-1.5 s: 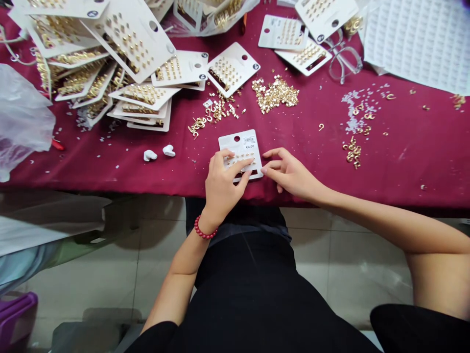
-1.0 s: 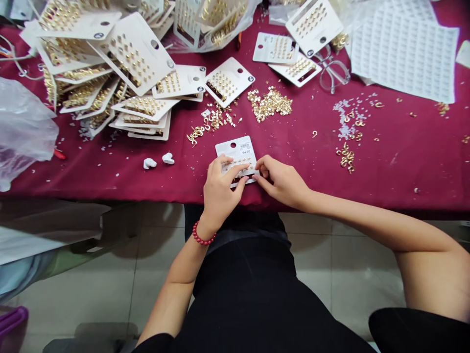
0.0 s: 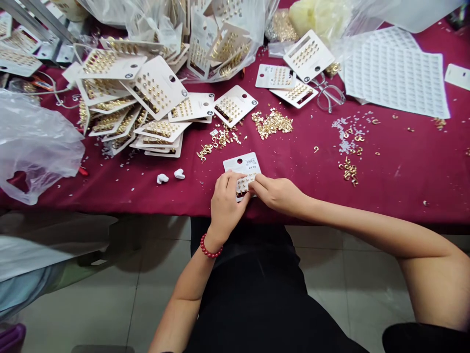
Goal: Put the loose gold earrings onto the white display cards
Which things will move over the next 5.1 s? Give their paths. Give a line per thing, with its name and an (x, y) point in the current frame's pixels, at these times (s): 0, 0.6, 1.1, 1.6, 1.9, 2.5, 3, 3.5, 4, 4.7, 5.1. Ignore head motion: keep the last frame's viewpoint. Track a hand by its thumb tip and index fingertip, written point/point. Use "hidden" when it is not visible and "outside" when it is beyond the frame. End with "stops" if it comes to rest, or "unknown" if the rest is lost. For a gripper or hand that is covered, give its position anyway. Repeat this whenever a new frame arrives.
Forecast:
right hand: (253, 187)/(254, 189) (265, 136)/(262, 137) (261, 140)/(260, 142) (252, 184)/(250, 186) (251, 183)/(249, 186) (251, 184)/(250, 187) (252, 183)/(249, 185) (253, 185)/(252, 184) (252, 184)/(252, 183) stops

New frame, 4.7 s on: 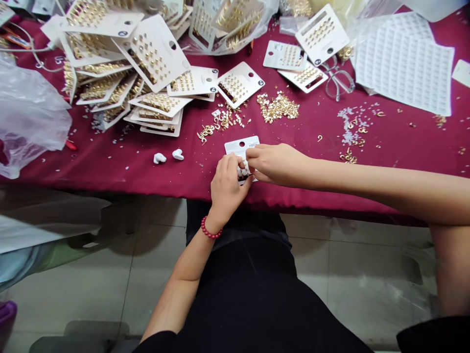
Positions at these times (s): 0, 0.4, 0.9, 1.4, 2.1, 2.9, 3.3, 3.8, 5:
right hand: (254, 170)/(254, 169) (253, 167)/(254, 167) (255, 169)/(254, 168) (255, 170)/(256, 169) (254, 169)/(252, 169) (367, 101)/(369, 93) (358, 107)/(362, 100) (273, 168)/(278, 171) (257, 169)/(261, 168)

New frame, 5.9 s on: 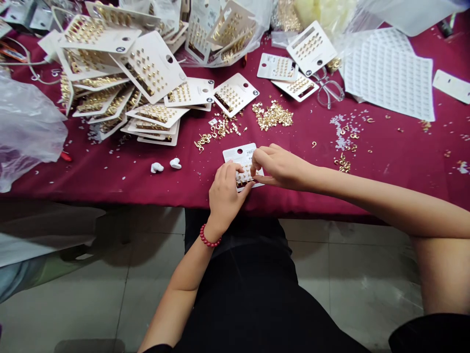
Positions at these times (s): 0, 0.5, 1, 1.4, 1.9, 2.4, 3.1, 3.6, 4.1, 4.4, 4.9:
white earring display card: (243, 168) (243, 167) (242, 165) (242, 166) (242, 166) (242, 166) (242, 165) (245, 166) (241, 154) (256, 157) (273, 158)
left hand: (253, 181)/(243, 171) (253, 180)/(244, 171) (254, 180)/(244, 172) (255, 179)/(244, 172) (251, 180)/(243, 172) (251, 180)/(242, 172) (250, 180)/(243, 173) (252, 181)/(243, 173) (223, 165)/(234, 151) (237, 169)/(251, 160) (235, 156)/(267, 156)
right hand: (255, 172)/(254, 169) (253, 171)/(251, 170) (252, 171)/(249, 171) (253, 172)/(251, 173) (252, 173)/(248, 172) (251, 171)/(243, 168) (250, 172)/(243, 170) (255, 176)/(257, 175) (351, 163)/(352, 155) (343, 158)/(339, 155) (348, 175)/(351, 165)

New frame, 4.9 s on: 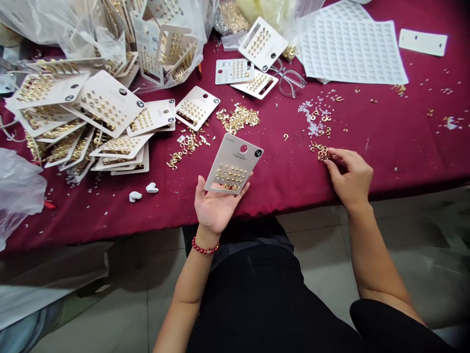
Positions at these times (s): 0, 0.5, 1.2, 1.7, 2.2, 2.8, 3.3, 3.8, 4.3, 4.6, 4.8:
white earring display card: (234, 165) (234, 173) (223, 172) (210, 177) stops
small gold hoop earring: (324, 158) (332, 164) (295, 165) (221, 181) (218, 184) (223, 189) (221, 189) (221, 187) (224, 185) (225, 184) (223, 181)
left hand: (198, 171)/(232, 163) (213, 183)/(234, 162) (218, 178)/(217, 164) (221, 188)/(222, 185) (220, 187)/(221, 189) (223, 193)/(223, 193) (219, 192)/(220, 191) (220, 188)/(221, 187) (221, 188)/(223, 189) (222, 187)/(224, 187) (222, 184)/(221, 181)
right hand: (325, 160)/(325, 150) (332, 169)/(336, 156) (295, 167)/(305, 161) (223, 184)/(227, 176) (223, 188)/(214, 182) (227, 191)/(217, 186) (225, 191)/(215, 187) (226, 188)/(216, 185) (226, 187)/(223, 177) stops

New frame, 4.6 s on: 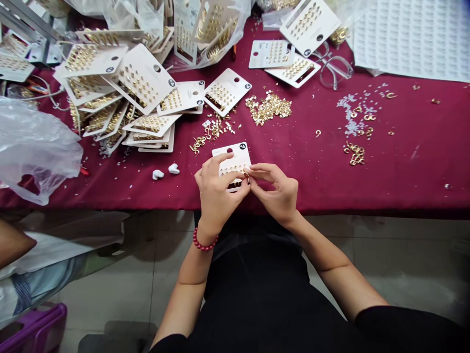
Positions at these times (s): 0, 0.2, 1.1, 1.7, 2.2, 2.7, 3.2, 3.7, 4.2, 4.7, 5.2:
small gold hoop earring: (247, 176) (246, 172) (249, 171) (250, 167) (255, 164) (255, 165) (253, 164) (253, 163) (252, 163) (254, 162) (274, 152)
left hand: (243, 178)/(245, 178) (243, 175)/(243, 172) (247, 172)/(252, 157) (248, 170)/(254, 156) (253, 170)/(257, 154) (255, 171)/(256, 152) (254, 167)/(255, 153) (253, 166)/(254, 151) (255, 164)/(254, 149) (255, 165)/(257, 152) (276, 157)/(276, 140)
right hand: (249, 179)/(249, 169) (251, 176)/(250, 168) (250, 175)/(252, 173) (252, 173)/(253, 179) (258, 176)/(261, 183) (256, 174)/(261, 184) (255, 172)/(255, 175) (254, 171)/(255, 177) (254, 168)/(261, 179) (257, 168)/(263, 180) (277, 160)/(286, 173)

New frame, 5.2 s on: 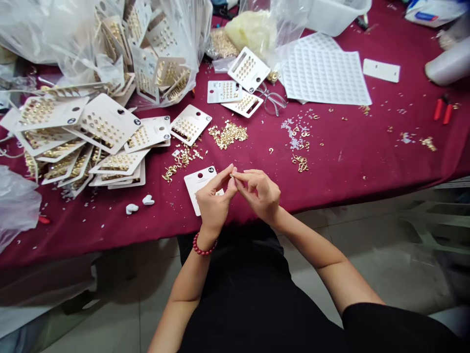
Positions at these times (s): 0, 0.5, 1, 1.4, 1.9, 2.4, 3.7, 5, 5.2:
white earring display card: (203, 189) (203, 189) (203, 189) (203, 189) (203, 189) (206, 190) (213, 190) stops
small gold hoop earring: (232, 176) (225, 164) (225, 161) hidden hidden hidden hidden hidden hidden
left hand: (235, 179)/(232, 165) (227, 167)/(227, 155) (227, 164)/(228, 156) (273, 177)/(275, 165) (221, 193)/(208, 174) (215, 208)/(188, 183) (207, 204)/(200, 191) (207, 205)/(204, 195) (206, 205)/(203, 196)
right hand: (235, 182)/(243, 192) (226, 169)/(228, 174) (229, 166)/(229, 169) (309, 136)/(307, 134) (308, 137)/(305, 138) (307, 137)/(305, 136) (229, 207)/(224, 203) (217, 206)/(206, 203) (216, 208)/(210, 208)

